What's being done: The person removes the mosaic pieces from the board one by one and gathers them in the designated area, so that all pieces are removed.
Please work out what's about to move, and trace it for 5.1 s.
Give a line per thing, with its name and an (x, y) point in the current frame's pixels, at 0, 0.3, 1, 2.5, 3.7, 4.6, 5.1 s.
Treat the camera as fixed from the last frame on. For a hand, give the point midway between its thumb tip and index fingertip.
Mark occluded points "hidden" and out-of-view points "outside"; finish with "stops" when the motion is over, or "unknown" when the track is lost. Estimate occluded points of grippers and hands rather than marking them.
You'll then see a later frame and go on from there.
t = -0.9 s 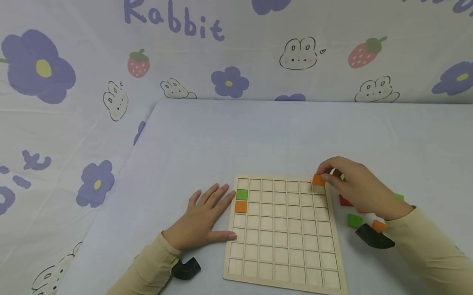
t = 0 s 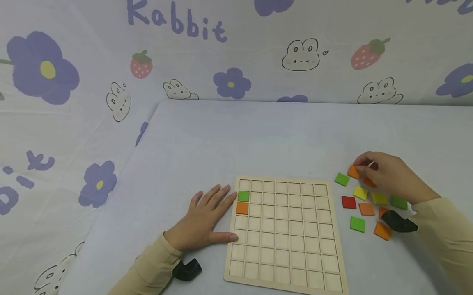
green square tile: (243, 196) (243, 196) (243, 196) (243, 196) (244, 195) (243, 195) (257, 190)
right hand: (349, 167) (347, 168) (344, 167) (259, 190) (249, 192) (247, 191) (259, 184)

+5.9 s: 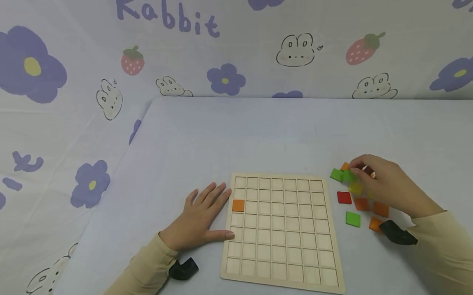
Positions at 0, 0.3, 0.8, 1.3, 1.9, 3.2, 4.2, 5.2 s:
green square tile: (349, 176) (373, 179) (383, 180) (384, 181) hidden (384, 182) stops
right hand: (342, 169) (364, 171) (371, 172) (371, 175) (349, 168) (264, 196) (245, 201) (242, 198)

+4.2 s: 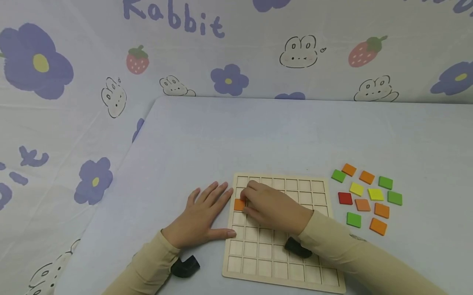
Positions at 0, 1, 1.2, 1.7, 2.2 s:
orange square tile: (239, 205) (239, 205) (241, 205) (294, 183) (362, 160)
right hand: (247, 200) (244, 197) (247, 196) (295, 177) (355, 156)

